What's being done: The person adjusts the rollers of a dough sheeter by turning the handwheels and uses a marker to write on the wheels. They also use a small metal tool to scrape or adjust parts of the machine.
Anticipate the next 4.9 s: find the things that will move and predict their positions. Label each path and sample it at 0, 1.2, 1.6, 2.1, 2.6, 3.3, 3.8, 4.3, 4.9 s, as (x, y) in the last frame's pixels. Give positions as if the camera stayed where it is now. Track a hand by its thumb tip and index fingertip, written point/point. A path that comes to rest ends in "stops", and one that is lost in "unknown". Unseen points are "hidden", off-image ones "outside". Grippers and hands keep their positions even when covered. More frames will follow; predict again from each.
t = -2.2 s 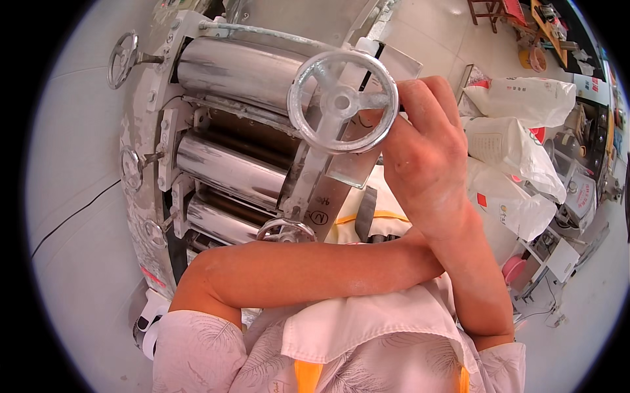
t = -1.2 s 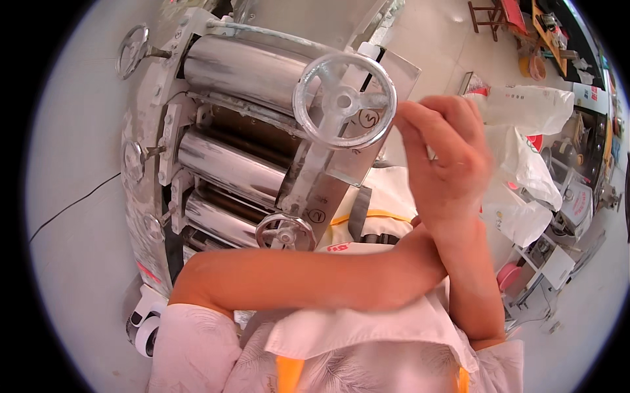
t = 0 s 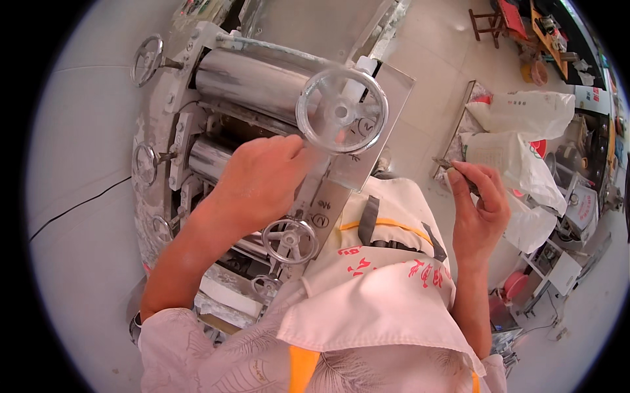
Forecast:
small metal scraper blade: (449, 166) hidden (442, 165) (441, 166) (440, 166) (439, 133) (434, 127) (436, 131) (431, 122)
left hand: (281, 169)/(340, 136) (297, 170)/(348, 128) (302, 168)/(352, 127) (302, 169)/(348, 129) (305, 172)/(346, 132) (315, 174)/(342, 130) (326, 165)/(342, 131) (330, 167)/(342, 130) (328, 171)/(342, 130)

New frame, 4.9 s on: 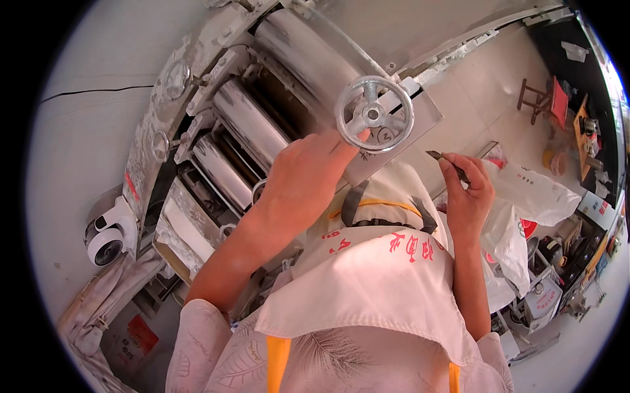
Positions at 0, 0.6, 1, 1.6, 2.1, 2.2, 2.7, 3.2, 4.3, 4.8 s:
left hand: (336, 158)/(364, 129) (338, 160)/(365, 130) (331, 160)/(372, 128) (325, 161)/(366, 132) (321, 179)/(319, 175) (334, 190)/(330, 192) (347, 198)/(340, 200) (318, 180)/(315, 187) (397, 140)/(406, 89) (397, 138)/(405, 90)

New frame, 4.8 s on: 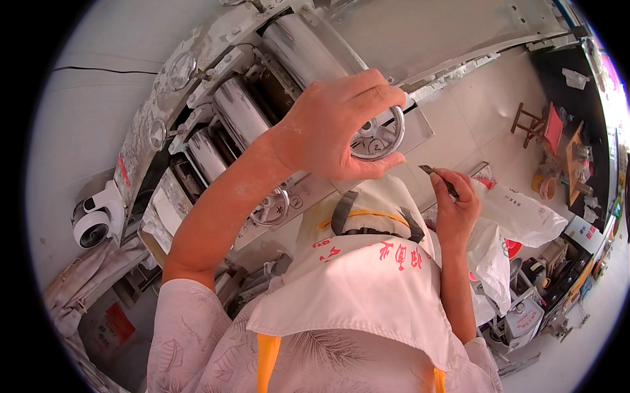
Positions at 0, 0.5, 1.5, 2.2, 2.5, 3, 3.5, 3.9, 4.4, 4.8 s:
small metal scraper blade: hidden hidden (432, 175) (432, 177) (431, 177) (431, 175) (431, 174) (459, 161) (457, 144) (456, 150)
silver three-spoke handwheel: (368, 126) (368, 125) (368, 125) (368, 123) (367, 125) (368, 126) (368, 126) (367, 127) (360, 124) (348, 130)
left hand: (387, 150)/(399, 105) (386, 148)/(399, 105) (387, 145)/(399, 104) (390, 144)/(399, 102) (387, 144)/(397, 103) (389, 144)/(395, 102) (389, 143)/(393, 102) (389, 146)/(394, 103) (383, 147)/(383, 93) (368, 147)/(369, 96)

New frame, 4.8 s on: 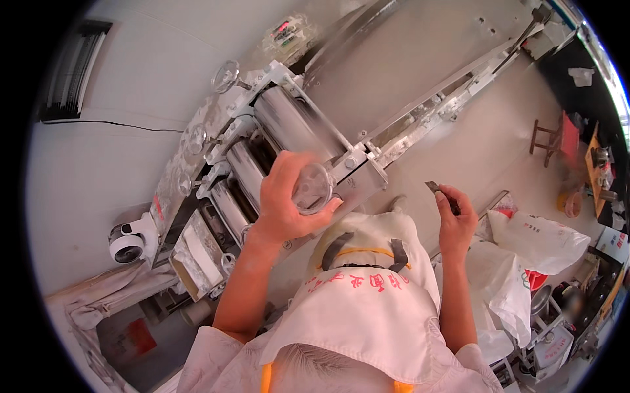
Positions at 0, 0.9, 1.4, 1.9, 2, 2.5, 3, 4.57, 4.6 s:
small metal scraper blade: (436, 190) (443, 182) (430, 152) (360, 128) (359, 127) (361, 128) stops
silver three-spoke handwheel: (308, 189) (302, 191) (321, 185) (325, 184) (325, 185) (321, 187) (322, 186) stops
left hand: (330, 200)/(318, 160) (326, 205)/(308, 163) (348, 200)/(324, 156) (352, 205)/(323, 156) stops
right hand: (440, 195)/(442, 189) (449, 186)/(448, 181) (435, 164)/(436, 157) (369, 135)/(373, 132) stops

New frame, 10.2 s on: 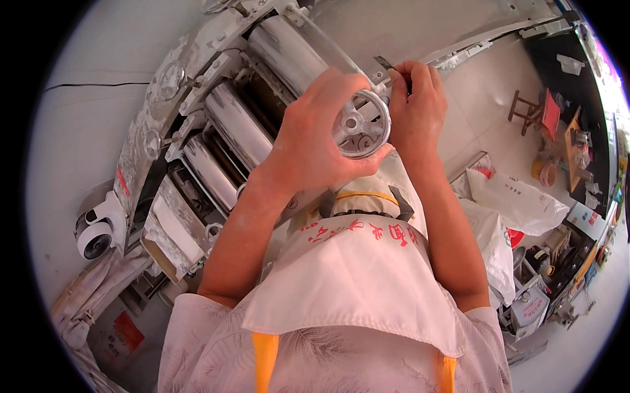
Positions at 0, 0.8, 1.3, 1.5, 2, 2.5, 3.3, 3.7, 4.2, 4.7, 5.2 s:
small metal scraper blade: (385, 65) (385, 65) (444, 61) (490, 95) (407, 3) outside outside outside outside outside outside
left hand: (377, 144)/(373, 88) (378, 147)/(375, 89) (285, 156)/(201, 81) (164, 176)/(161, 181) (274, 193)/(263, 200) (287, 208)/(280, 217) (247, 79)/(237, 66) (266, 71)/(258, 60) (288, 65)/(273, 50) (284, 61)/(270, 50) (286, 59)/(270, 49)
right hand: (397, 74)/(401, 73) (396, 75)/(400, 72) (444, 81)/(449, 76) (495, 114)/(494, 110) (420, 13)/(415, 8) outside outside outside outside outside outside

